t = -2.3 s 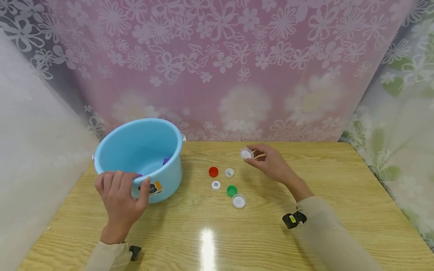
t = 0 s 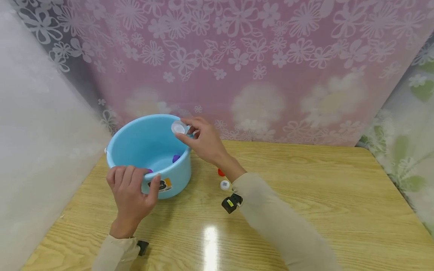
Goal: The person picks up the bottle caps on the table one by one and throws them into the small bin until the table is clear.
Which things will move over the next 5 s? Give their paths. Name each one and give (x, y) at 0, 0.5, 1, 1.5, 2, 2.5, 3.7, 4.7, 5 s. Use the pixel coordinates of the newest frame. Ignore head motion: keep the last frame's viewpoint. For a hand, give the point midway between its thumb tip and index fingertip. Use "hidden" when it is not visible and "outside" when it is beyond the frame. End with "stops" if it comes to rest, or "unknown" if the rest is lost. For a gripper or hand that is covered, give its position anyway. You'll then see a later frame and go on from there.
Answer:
large white bottle cap: (179, 129) (173, 129) (171, 132) (169, 134) hidden hidden hidden hidden hidden
right hand: (184, 128) (177, 128) (175, 130) (173, 132) (174, 133) (175, 134) (223, 136) (249, 170) (246, 171)

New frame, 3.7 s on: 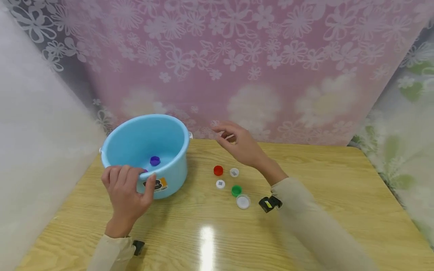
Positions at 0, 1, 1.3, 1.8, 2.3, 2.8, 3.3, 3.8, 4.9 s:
small white bottle cap: (234, 172) (234, 172) (234, 172) (235, 173) (235, 174) (237, 165) (234, 143) (222, 127) (165, 127)
right hand: (218, 135) (245, 170) (242, 171) (238, 172) (237, 173) (239, 165) (236, 144) (223, 126) (167, 126)

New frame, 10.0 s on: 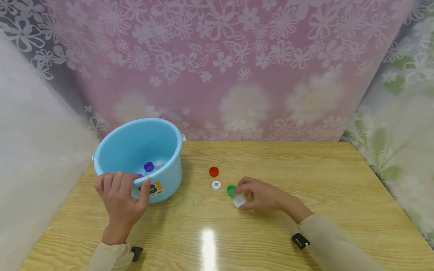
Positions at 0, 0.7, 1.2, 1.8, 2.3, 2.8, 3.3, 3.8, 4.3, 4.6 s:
large white bottle cap: (239, 201) (239, 201) (239, 200) (236, 178) (224, 136) (206, 119) (180, 112) (155, 120) (150, 129) (152, 131)
right hand: (240, 202) (239, 204) (240, 203) (238, 180) (226, 136) (208, 118) (183, 111) (160, 117) (154, 128) (156, 130)

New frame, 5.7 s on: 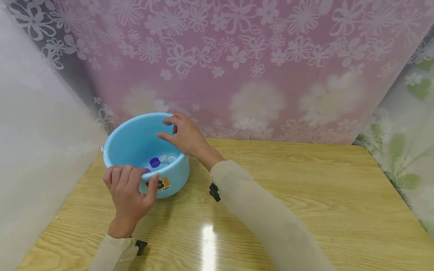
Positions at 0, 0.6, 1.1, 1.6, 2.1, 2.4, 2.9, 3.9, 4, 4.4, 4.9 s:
green bottle cap: (237, 191) (237, 191) (237, 191) (237, 191) (237, 191) (239, 191) (239, 192) (240, 192) (241, 193) (245, 174) (247, 140)
right hand: (165, 129) (166, 129) (190, 124) (233, 158) (240, 184) (240, 190) (240, 193) (241, 193) (242, 192) (247, 173) (249, 139)

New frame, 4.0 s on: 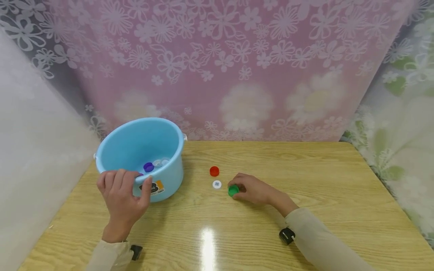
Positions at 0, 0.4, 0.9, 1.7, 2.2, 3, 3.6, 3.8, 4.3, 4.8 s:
green bottle cap: (233, 190) (235, 172) (236, 139) (193, 118) (160, 122) (130, 133) (134, 138) (136, 137) (148, 166) (148, 166)
right hand: (234, 190) (238, 172) (238, 138) (200, 118) (168, 122) (138, 134) (140, 138) (141, 138) (143, 136) (144, 132)

